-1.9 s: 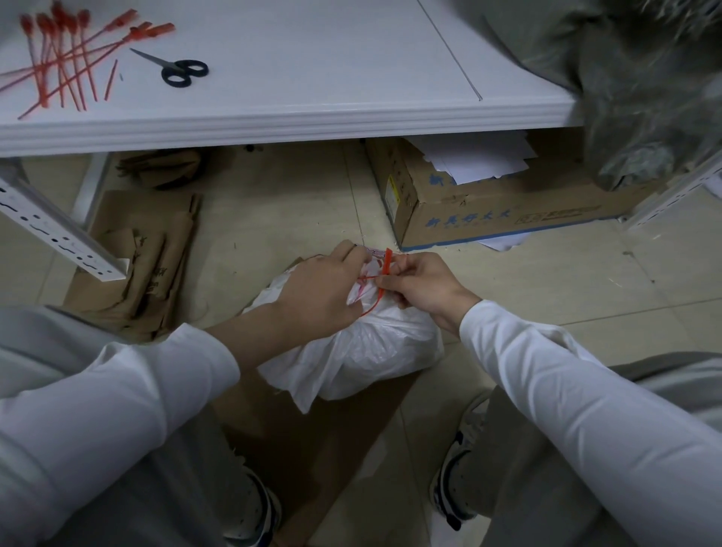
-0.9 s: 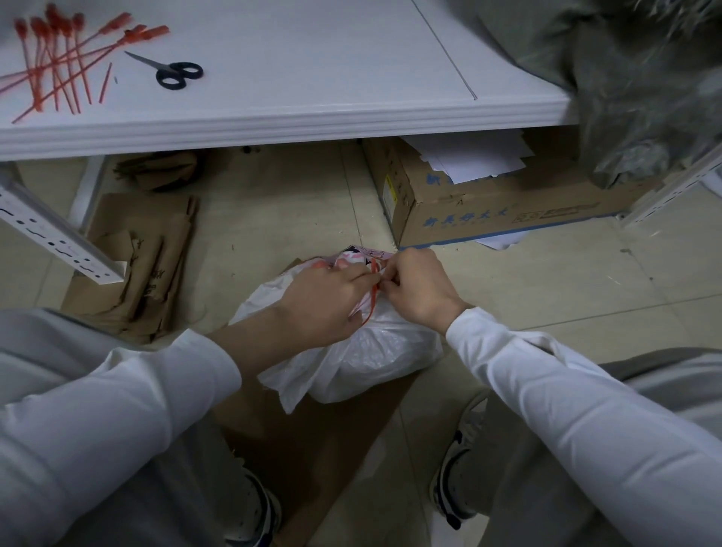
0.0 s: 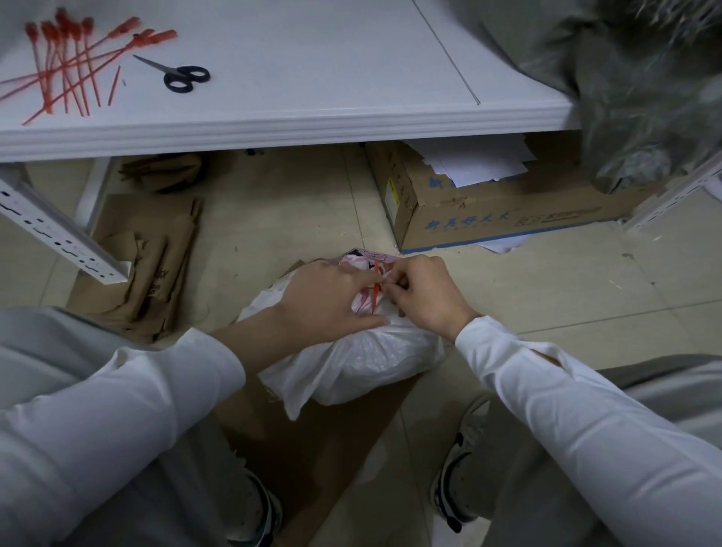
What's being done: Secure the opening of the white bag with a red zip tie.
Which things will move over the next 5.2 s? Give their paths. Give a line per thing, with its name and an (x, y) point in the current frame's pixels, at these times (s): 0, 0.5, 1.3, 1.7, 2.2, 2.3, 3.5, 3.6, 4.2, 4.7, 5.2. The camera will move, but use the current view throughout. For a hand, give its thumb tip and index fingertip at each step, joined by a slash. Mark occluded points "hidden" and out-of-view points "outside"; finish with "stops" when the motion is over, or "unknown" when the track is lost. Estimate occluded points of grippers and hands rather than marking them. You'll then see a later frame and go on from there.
white plastic bag: (350, 342) (353, 340) (351, 340) (350, 341) (349, 336) (350, 336) (344, 337) (343, 338) (341, 340) (339, 342) (331, 338)
red zip tie: (376, 289) (378, 287) (371, 291) (373, 297) (366, 285) (367, 285) (365, 293) (363, 293) (354, 289) (356, 288) (348, 284)
left hand: (389, 312)/(385, 272) (381, 302)/(386, 263) (370, 298)/(380, 270) (372, 306)/(381, 275) (371, 292)/(376, 267) (373, 292)/(377, 266) (372, 301)/(377, 272) (366, 305)/(372, 276) (339, 314)/(342, 275) (337, 310)/(343, 282) (338, 303)/(336, 283)
right hand: (390, 283)/(388, 293) (387, 289)/(397, 293) (377, 287)/(377, 293) (375, 295)/(377, 299) (391, 294)/(397, 293) (391, 295)/(397, 292) (399, 279)/(387, 277) (391, 281)/(382, 279) (366, 292)/(366, 298) (358, 291)/(363, 303) (352, 296)/(359, 283)

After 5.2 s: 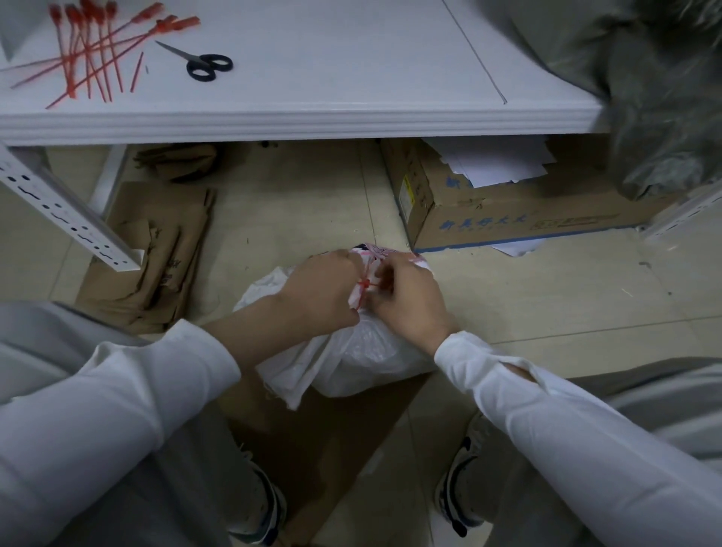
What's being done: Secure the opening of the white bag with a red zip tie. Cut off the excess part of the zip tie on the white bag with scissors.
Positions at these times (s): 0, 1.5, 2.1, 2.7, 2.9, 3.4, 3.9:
left hand: (354, 302)/(353, 281) (364, 310)/(378, 271) (364, 299)/(354, 281) (374, 272)/(371, 260) (348, 234)/(327, 245) (251, 146)/(243, 114) (212, 93)/(219, 83)
right hand: (369, 295)/(376, 282) (376, 286)/(372, 301) (372, 284)/(365, 304) (427, 203)/(410, 225) (398, 176)/(397, 203) (267, 101)/(267, 99) (227, 97)/(215, 96)

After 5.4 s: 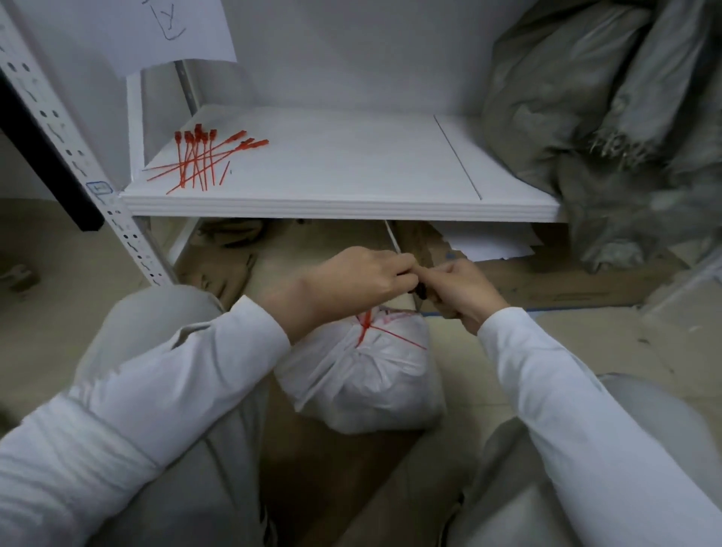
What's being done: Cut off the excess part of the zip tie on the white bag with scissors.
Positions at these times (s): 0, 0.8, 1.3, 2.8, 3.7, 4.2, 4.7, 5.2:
red zip tie: (365, 325) (395, 338) (360, 329) (363, 312) hidden hidden (376, 316) (376, 314)
black-handled scissors: (406, 265) (445, 290) (463, 303) (401, 354) (380, 335) (381, 337) (379, 339) (386, 335)
left hand: (391, 276)/(399, 282) (390, 335)/(394, 333) (394, 310)/(389, 312) (399, 292)/(391, 294) (409, 305)/(396, 311) (408, 307)/(394, 312) (407, 300)/(398, 307) (402, 297)/(396, 300)
right hand: (406, 270)/(429, 289) (450, 312)/(454, 320) (467, 314)/(481, 316) (379, 358)/(412, 370) (373, 316)/(366, 344) (362, 324)/(367, 341) (361, 323)/(365, 341) (386, 319)/(377, 334)

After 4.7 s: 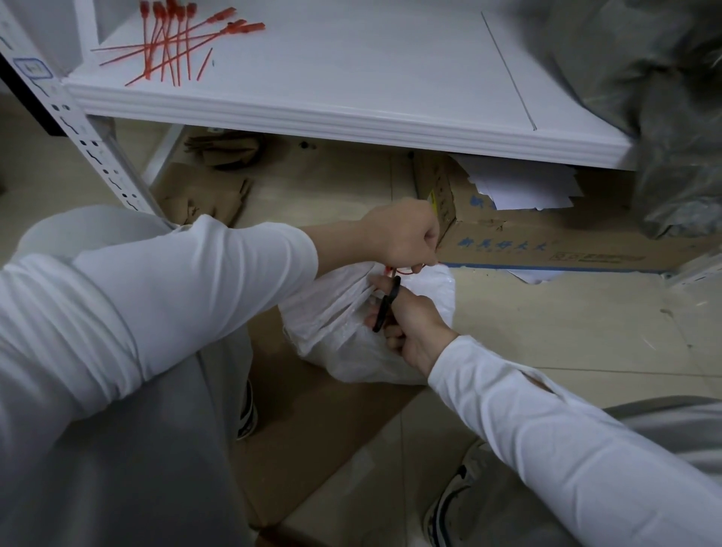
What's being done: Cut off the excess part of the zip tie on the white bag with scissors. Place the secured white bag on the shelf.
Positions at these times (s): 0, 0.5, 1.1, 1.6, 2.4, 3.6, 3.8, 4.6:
black-handled scissors: (389, 295) (397, 291) (400, 285) (420, 265) (412, 61) (247, 49) (237, 54) (249, 59)
red zip tie tail piece: hidden hidden hidden (423, 198) (339, 27) hidden hidden (192, 48)
left hand: (432, 255)/(419, 264) (426, 251)/(418, 255) (419, 222)/(413, 230) (423, 167)/(415, 181) (324, 30)/(342, 45) (217, 47)/(217, 52) (221, 37)/(218, 37) (328, 88)/(329, 65)
right hand: (372, 279)/(375, 302) (402, 275)/(390, 294) (379, 284)/(385, 305) (393, 254)/(392, 277) (367, 77)/(403, 135) (246, 56)/(269, 61) (247, 60)/(260, 66) (386, 248)/(384, 214)

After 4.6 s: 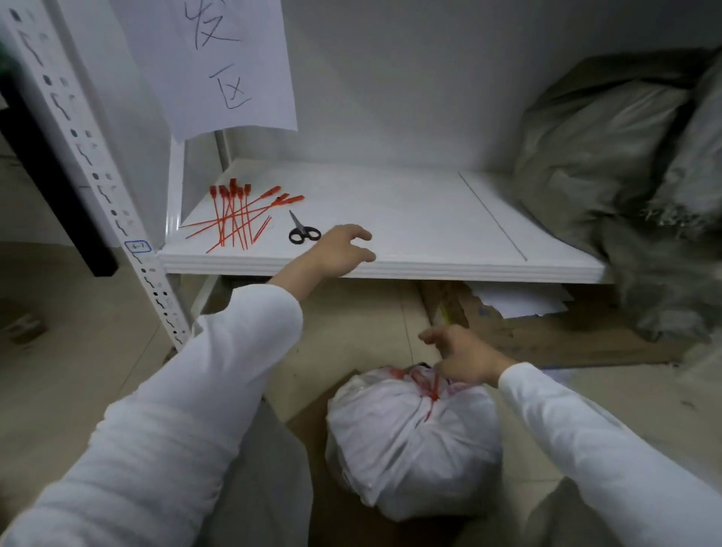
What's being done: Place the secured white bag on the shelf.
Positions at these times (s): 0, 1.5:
white plastic bag: (414, 442) (507, 148)
red zip tie: (433, 395) outside
left hand: (374, 252)/(371, 235) (676, 138)/(559, 24)
right hand: (428, 371)/(419, 339) (594, 26)/(578, 7)

